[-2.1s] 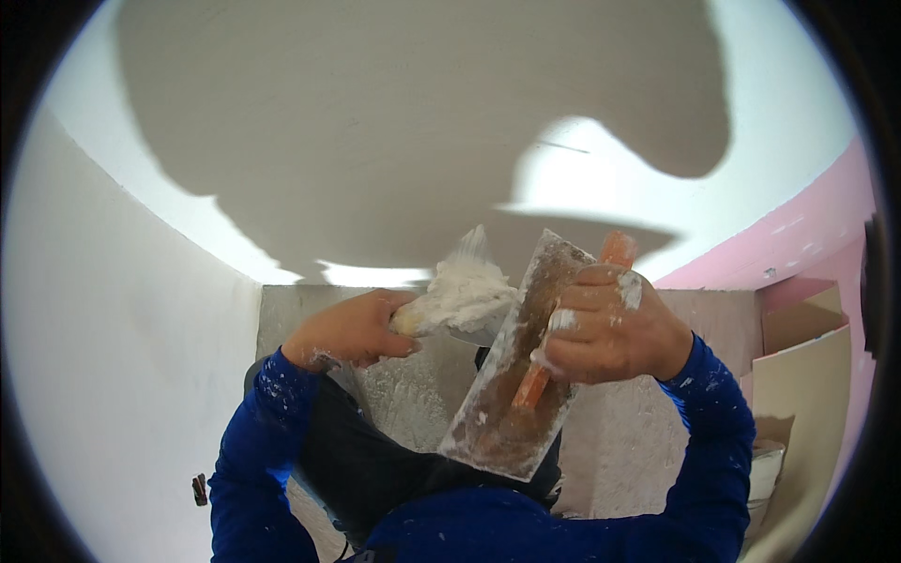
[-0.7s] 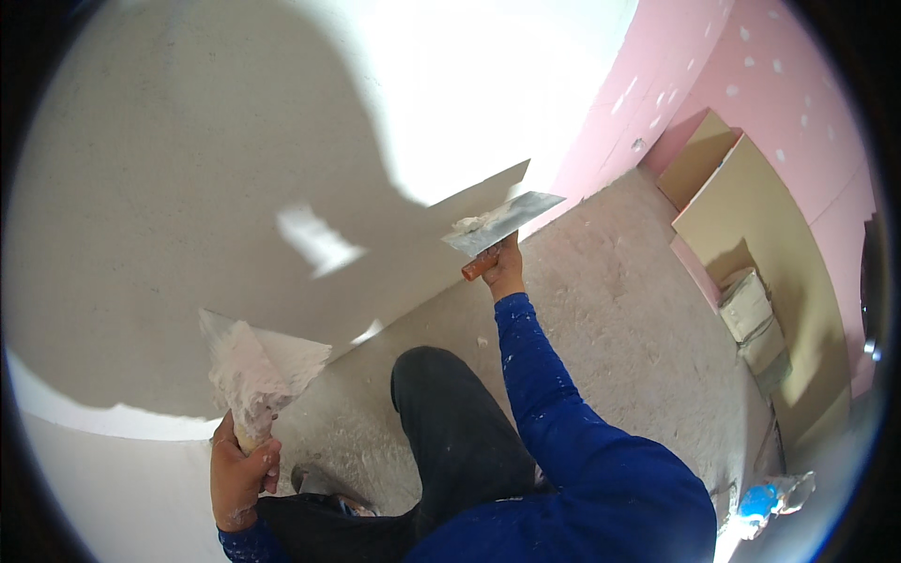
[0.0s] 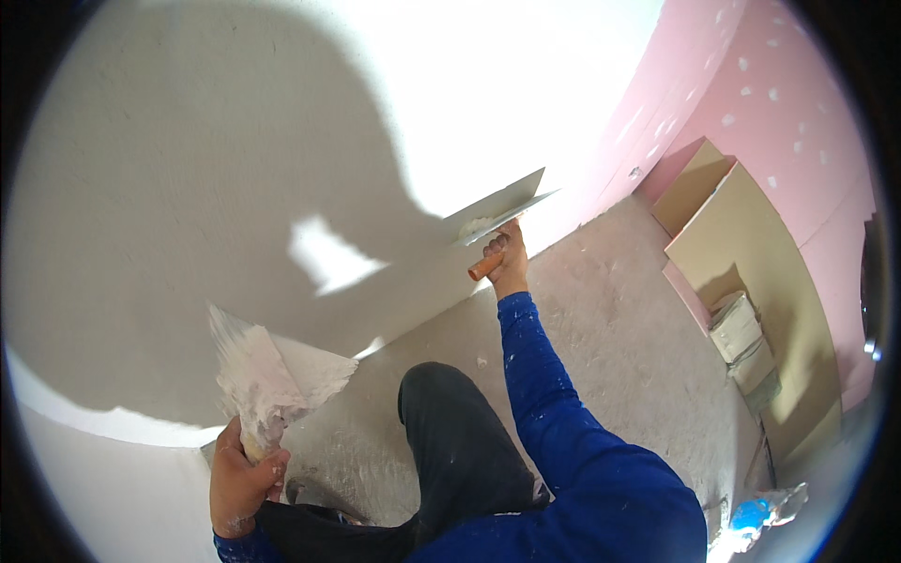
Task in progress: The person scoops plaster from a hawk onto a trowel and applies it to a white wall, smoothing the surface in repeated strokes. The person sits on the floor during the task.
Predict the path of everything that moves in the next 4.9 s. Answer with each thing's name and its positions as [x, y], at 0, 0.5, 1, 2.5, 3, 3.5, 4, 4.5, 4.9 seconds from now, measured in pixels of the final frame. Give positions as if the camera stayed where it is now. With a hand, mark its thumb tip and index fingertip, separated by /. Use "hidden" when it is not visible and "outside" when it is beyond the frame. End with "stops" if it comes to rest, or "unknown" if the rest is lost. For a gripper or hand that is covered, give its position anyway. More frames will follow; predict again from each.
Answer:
rectangular steel trowel with orange handle: [504, 228] [556, 101] outside outside [511, 108] [502, 101] [499, 102] [511, 117] [566, 263]
wide putty knife with plaster: [270, 387] [287, 382] [293, 370] [287, 379] [281, 377] [278, 388] [278, 388] [276, 390] [257, 426]
left hand: [282, 454]/[269, 422] [292, 452]/[284, 418] [300, 446]/[291, 407] [295, 450]/[289, 418] [293, 449]/[284, 418] [292, 453]/[281, 425] [292, 455]/[281, 425] [290, 456]/[276, 425] [280, 488]/[266, 454]
right hand: [515, 218]/[501, 227] [577, 86]/[565, 91] outside outside [550, 83]/[542, 78] [540, 94]/[550, 56] [536, 92]/[544, 57] [541, 94]/[550, 84] [576, 255]/[568, 250]

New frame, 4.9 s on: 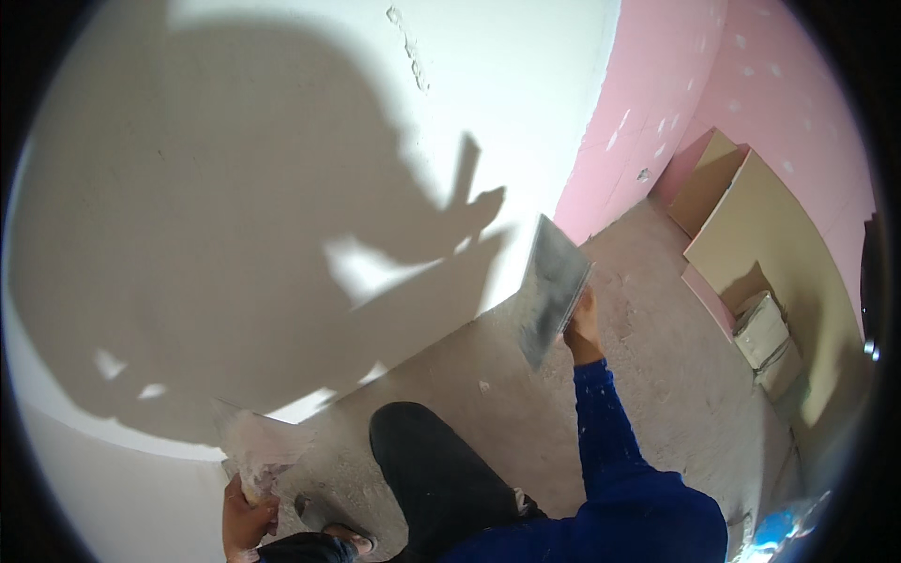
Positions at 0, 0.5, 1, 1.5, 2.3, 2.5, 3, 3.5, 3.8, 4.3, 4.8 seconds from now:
rectangular steel trowel with orange handle: [553, 291] [564, 327] [499, 257] [500, 210] outside [561, 157] [458, 273] [460, 208] [476, 40] [481, 131] [400, 229]
wide putty knife with plaster: [259, 450] [265, 466] [291, 442] [300, 433] [341, 418] [348, 421] [358, 420] [351, 414] [349, 410] [356, 407] [344, 415]
left hand: [276, 502]/[267, 473] [283, 509]/[270, 485] [303, 483]/[300, 467] [307, 476]/[308, 459] [332, 467]/[337, 441] [341, 464]/[343, 442] [357, 460]/[356, 439] [353, 453]/[354, 436] [351, 449]/[352, 431] [355, 445]/[358, 427] [346, 453]/[345, 438]
right hand: [563, 283]/[557, 277] [587, 323]/[564, 312] [509, 257]/[495, 262] [515, 200]/[505, 205] outside [583, 150]/[552, 147] [473, 269]/[462, 281] [485, 192]/[471, 200] [503, 21]/[487, 42] [503, 116]/[489, 136] [403, 254]/[409, 262]

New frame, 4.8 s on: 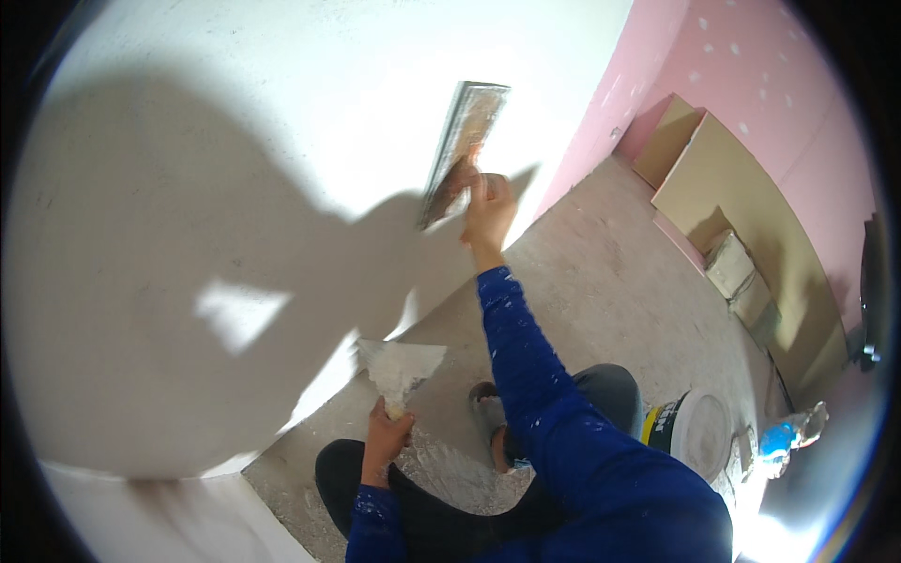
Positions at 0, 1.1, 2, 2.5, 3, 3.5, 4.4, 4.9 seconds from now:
rectangular steel trowel with orange handle: [465, 152] [552, 29] [527, 133] [553, 31] [499, 195] outside [444, 428] [444, 424]
wide putty knife with plaster: [397, 370] [401, 359] [408, 367] [418, 362] [410, 371] [403, 359] [391, 355] [379, 352]
left hand: [411, 413]/[400, 398] [411, 403]/[403, 380] [416, 411]/[407, 395] [421, 407]/[414, 389] [418, 414]/[410, 397] [414, 405]/[408, 385] [378, 408]/[381, 384] [366, 426]/[371, 381]
right hand: [471, 175]/[472, 185] [581, 18]/[563, 27] [541, 129]/[529, 139] [589, 15]/[573, 28] [511, 188]/[498, 199] outside [482, 414]/[475, 396] [476, 430]/[470, 422]

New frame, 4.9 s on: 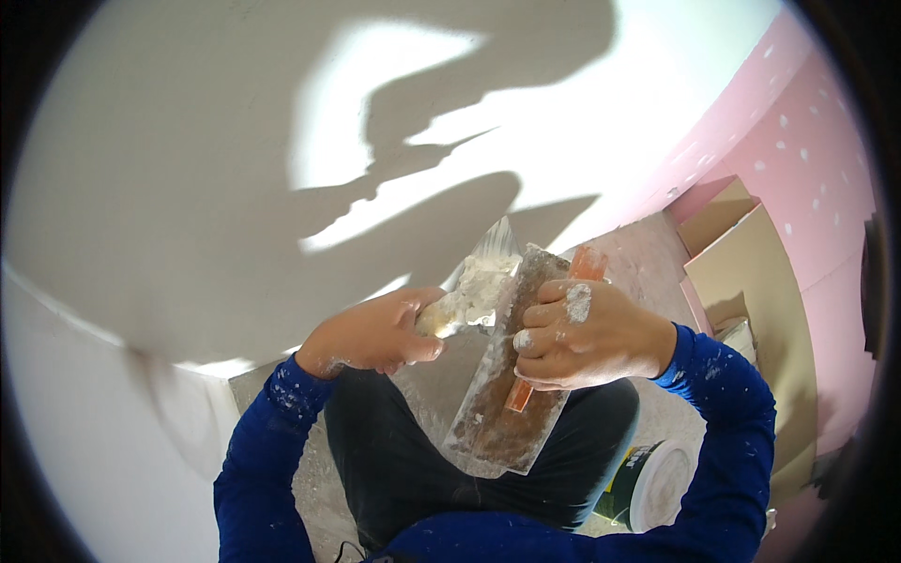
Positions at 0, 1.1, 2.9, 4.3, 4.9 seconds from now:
rectangular steel trowel with orange handle: [518, 360] [534, 230] [555, 182] outside [479, 184]
wide putty knife with plaster: [476, 286] [386, 351] [373, 349] [391, 338] [361, 354]
left hand: [447, 346]/[450, 312] [398, 396]/[393, 382] [382, 393]/[379, 377] [398, 382]/[398, 367] [376, 394]/[368, 380]
right hand: [543, 372]/[543, 363] [549, 227]/[531, 230] [573, 185]/[557, 191] outside [474, 205]/[475, 213]

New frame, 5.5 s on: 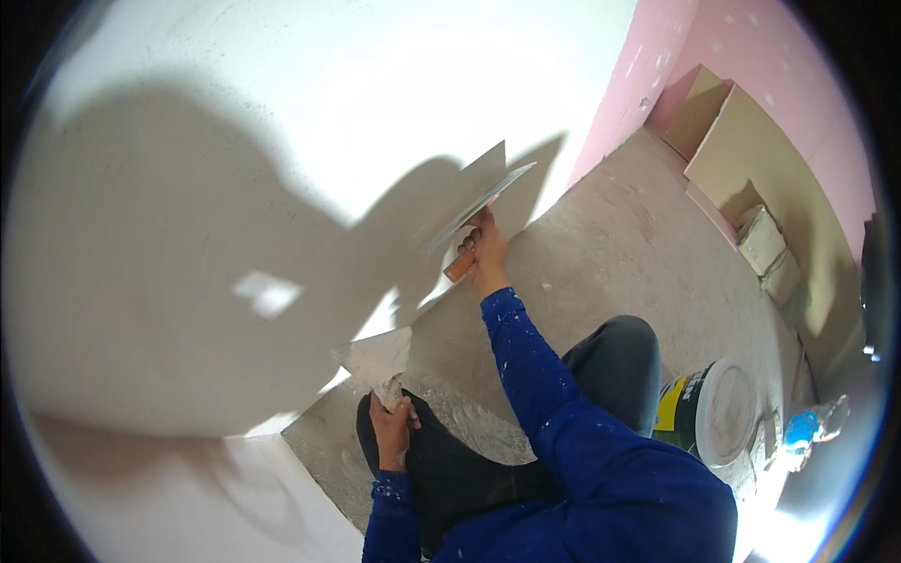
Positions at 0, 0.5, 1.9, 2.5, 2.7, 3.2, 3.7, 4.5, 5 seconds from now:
rectangular steel trowel with orange handle: [480, 210] [486, 133] [476, 183] [488, 202] [483, 195] [508, 13] outside [432, 212] outside
wide putty knife with plaster: [379, 363] [384, 356] [381, 357] [384, 356] [381, 360] [384, 346] [396, 345] [287, 390] [290, 485]
left hand: [407, 397]/[398, 385] [411, 393]/[402, 377] [407, 394]/[400, 377] [411, 393]/[406, 377] [412, 397]/[405, 381] [412, 385]/[405, 367] [414, 388]/[412, 371] [324, 425]/[308, 407] [333, 504]/[316, 482]
right hand: [488, 208]/[470, 217] [501, 124]/[490, 135] [490, 176]/[474, 183] [497, 196]/[481, 208] [491, 187]/[475, 197] [527, 1]/[514, 14] unknown

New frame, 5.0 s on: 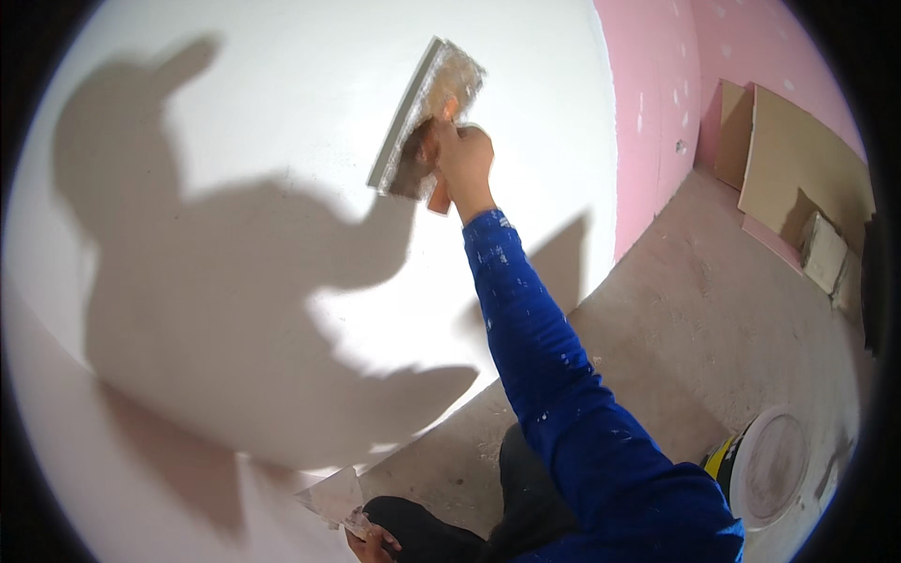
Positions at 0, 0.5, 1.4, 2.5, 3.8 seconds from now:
rectangular steel trowel with orange handle: [429, 121] [313, 189] [440, 470] [533, 349] [428, 214]
wide putty knife with plaster: [341, 504] [316, 489] [389, 426] [287, 443] [273, 418]
left hand: [373, 524]/[365, 508] [359, 519]/[341, 499] [383, 464]/[385, 448] [305, 492]/[298, 462] [294, 465]/[290, 432]
right hand: [444, 123]/[444, 143] [333, 205]/[338, 214] [452, 429]/[458, 421] [535, 349]/[514, 344] [439, 206]/[428, 215]

